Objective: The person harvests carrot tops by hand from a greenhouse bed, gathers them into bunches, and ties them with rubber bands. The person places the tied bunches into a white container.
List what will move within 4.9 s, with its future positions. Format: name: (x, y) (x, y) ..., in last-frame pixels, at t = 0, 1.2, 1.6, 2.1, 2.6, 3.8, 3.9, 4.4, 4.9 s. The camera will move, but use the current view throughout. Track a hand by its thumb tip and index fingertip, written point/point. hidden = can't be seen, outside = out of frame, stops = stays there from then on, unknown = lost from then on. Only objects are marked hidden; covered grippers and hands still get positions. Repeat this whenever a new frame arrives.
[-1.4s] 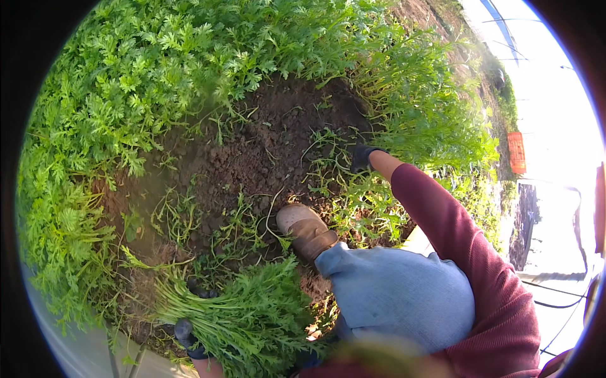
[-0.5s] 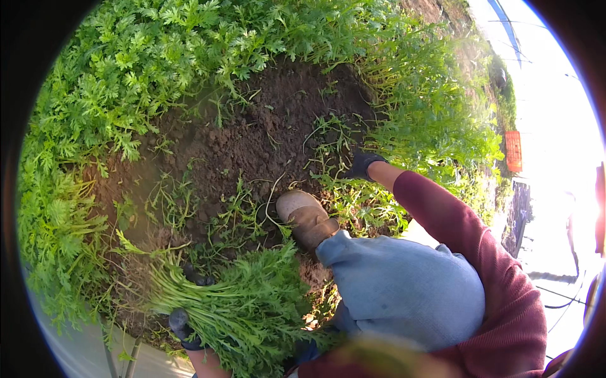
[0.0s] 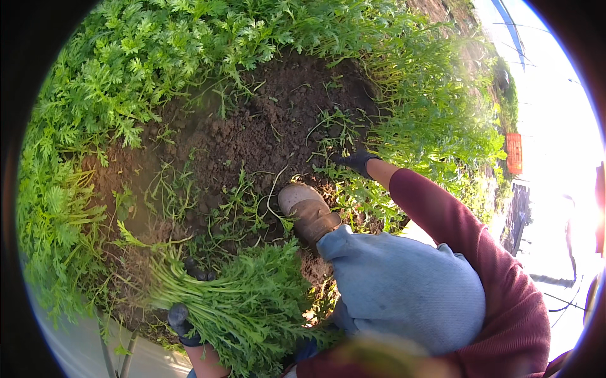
bunch of leafy greens: hidden hidden hidden hidden hidden (233, 292) (233, 289) (235, 282) (241, 276)
right hand: (341, 165)/(350, 166) (350, 181)/(353, 187) (341, 186)/(348, 194) (343, 185)/(343, 180) (377, 153)/(378, 153) (383, 114)/(386, 111) (383, 119)/(383, 116) (385, 108)/(387, 105) (379, 112)/(375, 110)

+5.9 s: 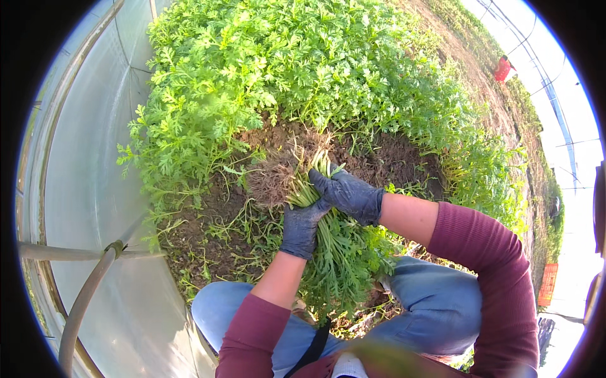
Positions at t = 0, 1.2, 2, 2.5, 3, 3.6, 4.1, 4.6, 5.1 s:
bunch of leafy greens: (331, 232) (295, 234) (313, 241) (304, 253) (296, 270) (340, 267) (348, 272) (354, 277) (358, 277)
knife with wooden handle: hidden hidden hidden hidden (439, 320) (459, 306) (377, 253) (379, 256) (383, 258)
left hand: (329, 196)/(315, 176) (289, 203)/(297, 196) (273, 215)/(301, 191) (275, 216)/(297, 201) (291, 252)/(306, 240) (331, 233)/(342, 232) (350, 243)/(358, 243) (360, 252)/(368, 253) (368, 257)/(370, 259)
right hand: (309, 176)/(315, 190) (299, 265)/(306, 181) (389, 165)/(376, 158) (448, 287)/(444, 287) (434, 326)/(432, 325) (448, 312)/(450, 307) (384, 259)/(386, 250) (384, 260)/(389, 256) (391, 262)/(395, 260)

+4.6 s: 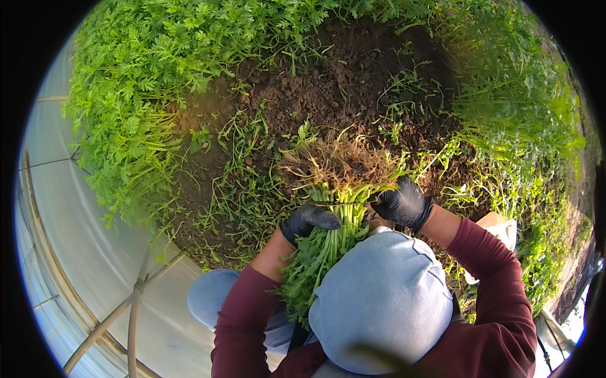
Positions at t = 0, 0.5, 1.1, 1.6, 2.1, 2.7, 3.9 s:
bunch of leafy greens: (327, 244) (328, 245) (327, 242) (325, 243) (324, 244) (321, 248) (283, 239)
knife with wooden handle: (365, 201) (369, 205) (385, 199) (397, 206) (368, 194) (402, 214) (476, 205)
left hand: (327, 212)/(347, 203) (333, 221)/(348, 212) (337, 227)/(351, 199) (333, 226)/(349, 200) (334, 233)/(355, 201) (337, 237)/(352, 204) (261, 216)/(276, 193)
right hand: (371, 208)/(377, 201) (377, 213)/(384, 207) (392, 206)/(387, 194) (404, 209)/(401, 213) (365, 195)/(367, 204) (406, 200)/(402, 222) (472, 214)/(476, 204)

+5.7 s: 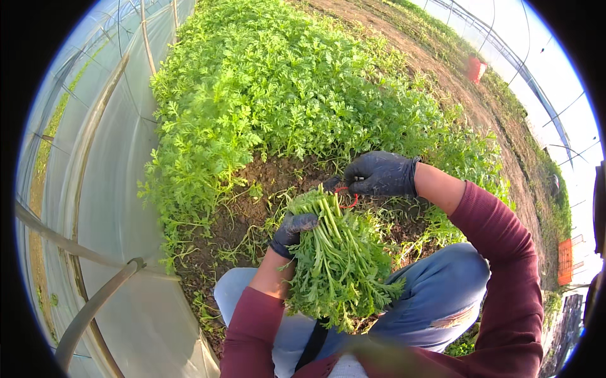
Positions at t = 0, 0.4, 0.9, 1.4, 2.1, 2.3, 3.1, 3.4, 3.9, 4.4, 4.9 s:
bunch of leafy greens: (336, 255) (348, 267) (329, 257) (329, 248) (350, 246) (350, 240) (342, 250) (332, 249) (317, 221) (316, 224) (327, 229)
red rubber band: (347, 197) (318, 195) (317, 211) (319, 213) (335, 198) (337, 187) (320, 196) (316, 225) (322, 192) (327, 195) (331, 195)
left hand: (307, 195)/(327, 192) (342, 230)/(350, 211) (325, 212)/(326, 194) (318, 216)/(317, 189) (341, 232)/(330, 178) (346, 241)/(344, 189) (339, 241)/(347, 208) (337, 220)/(335, 194) (340, 209)/(315, 180) (338, 212)/(316, 184) (344, 216)/(324, 187)
right hand: (351, 192)/(351, 184) (304, 188)/(300, 181) (357, 222)/(359, 210) (332, 215)/(326, 196) (349, 229)/(335, 185) (348, 225)/(339, 176) (353, 192)/(344, 178) (342, 237)/(334, 228) (355, 191)/(335, 156) (351, 172)/(337, 145) (341, 189)/(340, 169)

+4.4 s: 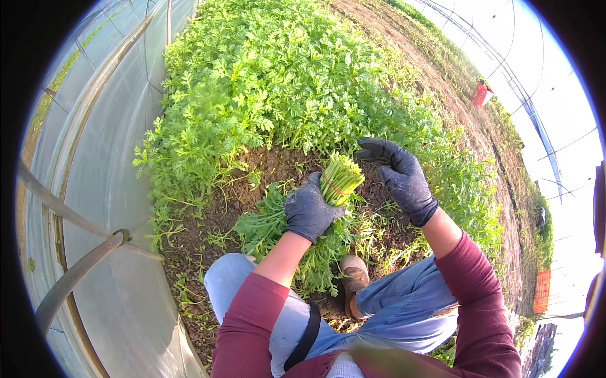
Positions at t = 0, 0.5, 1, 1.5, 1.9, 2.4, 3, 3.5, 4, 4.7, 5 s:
bunch of leafy greens: (320, 217) (329, 224) (327, 217) (335, 236) (335, 238) (337, 241) (335, 234) (337, 230) (337, 231) (334, 239) (339, 237)
red rubber band: (334, 190) (339, 191) (335, 201) (327, 209) (324, 200) (333, 210) (323, 200) (327, 197) (324, 198) (330, 194) (339, 198)
left hand: (343, 209)/(325, 178) (349, 214)/(331, 182) (349, 213)/(331, 174) (334, 233)/(329, 192) (326, 232)/(337, 198) (332, 240)/(343, 197) (335, 226)/(334, 192) (330, 217)/(328, 189) (322, 203)/(329, 187) (328, 220)/(335, 194) (333, 220)/(340, 188)
right hand: (372, 170)/(360, 142) (355, 186)/(356, 166) (380, 184)/(363, 164) (383, 174)/(360, 150) (366, 187)/(363, 173) (369, 178)/(357, 167) (352, 205)/(362, 196) (376, 186)/(372, 183) (367, 183)/(363, 178) (353, 195)/(359, 185) (367, 213)/(365, 200)

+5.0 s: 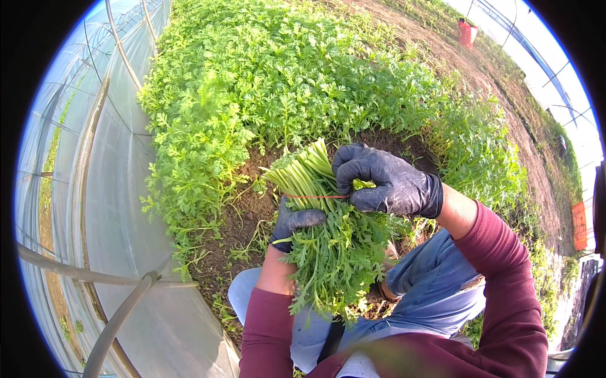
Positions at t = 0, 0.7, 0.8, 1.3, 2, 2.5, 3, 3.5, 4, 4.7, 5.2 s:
bunch of leafy greens: (336, 232) (324, 230) (318, 225) (334, 199) (313, 207) (299, 205) (310, 204) (310, 205) (359, 249) (361, 207) (343, 203)
red rubber band: (317, 197) (303, 209) (302, 215) (288, 217) (325, 160) (343, 164) (355, 209) (358, 215) (342, 213) (327, 186) (318, 170)
left hand: (322, 218)/(327, 179) (323, 223)/(325, 175) (313, 213)/(318, 176) (292, 210)/(318, 189) (337, 192)/(303, 163) (346, 208)/(335, 174) (353, 218)/(349, 186) (352, 218)/(351, 185) (338, 257)/(360, 211) (371, 211)/(341, 166) (349, 200)/(304, 162)
right hand: (350, 205)/(347, 190) (333, 221)/(327, 205) (334, 241)/(328, 225) (308, 273)/(293, 258) (314, 194)/(322, 119) (339, 181)/(341, 160) (361, 172)/(360, 168) (370, 200)/(370, 191) (371, 215)/(324, 199) (330, 176)/(333, 160) (334, 167)/(344, 163)

